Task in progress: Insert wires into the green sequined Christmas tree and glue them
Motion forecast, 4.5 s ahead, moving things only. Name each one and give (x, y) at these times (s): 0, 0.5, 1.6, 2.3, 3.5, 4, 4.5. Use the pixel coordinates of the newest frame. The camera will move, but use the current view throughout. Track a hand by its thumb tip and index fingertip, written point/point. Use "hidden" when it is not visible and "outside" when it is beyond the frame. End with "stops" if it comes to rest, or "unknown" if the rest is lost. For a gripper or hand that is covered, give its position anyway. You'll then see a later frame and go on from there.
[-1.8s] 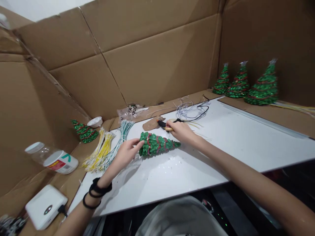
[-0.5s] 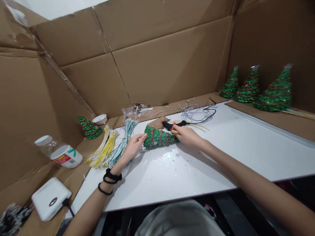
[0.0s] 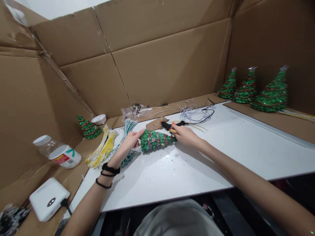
green sequined Christmas tree: (156, 140) (155, 137) (158, 140) (158, 140) (159, 147) (158, 149) hidden

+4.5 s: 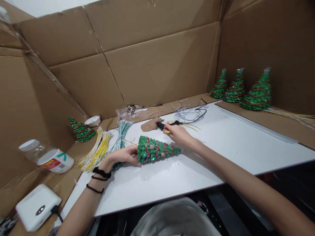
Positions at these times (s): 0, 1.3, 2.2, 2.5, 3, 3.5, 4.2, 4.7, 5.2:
wooden-handled awl: (166, 132) (166, 134) (164, 141) (162, 147) (158, 160) (158, 159) (159, 153) (157, 154) (158, 152)
right hand: (170, 133)/(165, 133) (168, 135)/(162, 134) (160, 137)/(158, 138) (158, 144)/(156, 145) (160, 151)/(158, 154) (159, 154)/(157, 154) (161, 151)/(157, 151) (160, 151)/(155, 151) (163, 151)/(151, 143)

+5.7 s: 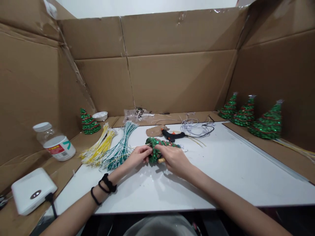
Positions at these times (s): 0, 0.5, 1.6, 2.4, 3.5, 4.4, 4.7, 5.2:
green sequined Christmas tree: (158, 147) (154, 149) (154, 149) (154, 148) (157, 154) (161, 153) stops
black hot glue gun: (173, 136) (173, 136) (173, 136) (173, 136) (173, 136) (170, 136) (175, 124) (174, 128)
wooden-handled awl: (161, 160) (166, 153) (169, 152) (164, 158) (161, 141) (177, 138) (185, 129) (182, 131)
thin pale wire: (149, 147) (152, 152) (139, 147) hidden hidden hidden hidden hidden
left hand: (155, 149)/(153, 155) (148, 149)/(146, 152) (135, 144)/(133, 151) (150, 152)/(151, 155) (154, 153)/(150, 154) (152, 152)/(149, 152) (153, 152)/(151, 152) (153, 145)/(149, 153)
right hand: (167, 156)/(156, 150) (170, 153)/(156, 142) (163, 153)/(170, 159) (158, 152)/(161, 158) (158, 139)/(161, 145) (178, 138)/(171, 134) (174, 129)/(176, 130) (173, 134)/(175, 136)

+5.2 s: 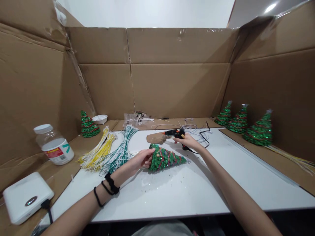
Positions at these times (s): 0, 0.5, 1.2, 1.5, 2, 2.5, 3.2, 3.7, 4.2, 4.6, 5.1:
black hot glue gun: (175, 133) (175, 137) (176, 132) (173, 138) (179, 130) (175, 139) (176, 141) (175, 143) (175, 142) (175, 143) (176, 139)
wooden-handled awl: (183, 136) (180, 140) (181, 136) (179, 140) (187, 135) (188, 143) (191, 146) (189, 148) (189, 148) (189, 149) (188, 147)
left hand: (156, 149)/(151, 157) (155, 148)/(149, 158) (155, 147)/(150, 157) (155, 147)/(149, 157) (155, 147)/(150, 156) (151, 145)/(147, 153) (153, 153)/(147, 155) stops
right hand: (174, 139)/(176, 141) (172, 142)/(180, 145) (172, 136)/(178, 141) (171, 143)/(175, 145) (175, 136)/(177, 137) (175, 141)/(175, 150) (178, 140)/(180, 151) (176, 142)/(182, 152) (176, 143)/(184, 151) (176, 143)/(184, 150) (177, 141)/(182, 145)

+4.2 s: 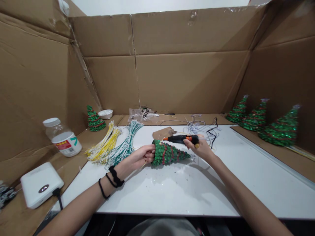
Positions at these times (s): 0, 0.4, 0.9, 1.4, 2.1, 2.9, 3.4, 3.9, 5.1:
green sequined Christmas tree: (167, 154) (168, 154) (168, 154) (169, 156) (169, 157) (166, 157) (162, 157) stops
black hot glue gun: (182, 139) (182, 140) (184, 136) (185, 141) (191, 148) stops
wooden-handled awl: (197, 146) (197, 146) (196, 144) (195, 148) (195, 145) (180, 148) (172, 150) (170, 149) (170, 146)
left hand: (158, 148)/(151, 150) (158, 148)/(151, 151) (157, 149)/(151, 151) (158, 155)/(153, 155) (159, 155)/(157, 154) (159, 155)/(160, 153) (157, 154)/(154, 153) (160, 151)/(157, 154) (159, 153)/(159, 154)
right hand: (182, 139)/(191, 148) (182, 140)/(190, 147) (183, 138)/(188, 142) (192, 145)/(185, 142) (192, 145)/(179, 139) (167, 145)/(168, 148) (163, 145)/(164, 150) (161, 145)/(162, 150) (161, 146)/(161, 145)

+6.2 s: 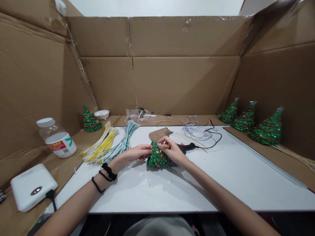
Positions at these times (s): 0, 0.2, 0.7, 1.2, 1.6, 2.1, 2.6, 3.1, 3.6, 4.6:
wooden-handled awl: (166, 146) (166, 146) (166, 147) (165, 148) (191, 146) (191, 153) (184, 153) (175, 143) (176, 142) (184, 150)
left hand: (156, 152)/(157, 153) (157, 152)/(157, 153) (156, 153)/(155, 154) (156, 153)/(155, 153) (155, 154)/(155, 155) (154, 147)/(154, 155) (156, 148)/(153, 156) (155, 149)/(150, 158) (156, 152)/(155, 159) (158, 149)/(155, 158)
right hand: (158, 145)/(159, 146) (158, 146)/(159, 146) (157, 147)/(158, 145) (158, 147)/(158, 146) (186, 136)/(178, 138) (178, 145)/(173, 158) (172, 145)/(169, 159) (160, 139)/(165, 152) (161, 139)/(168, 153) (170, 144)/(171, 158)

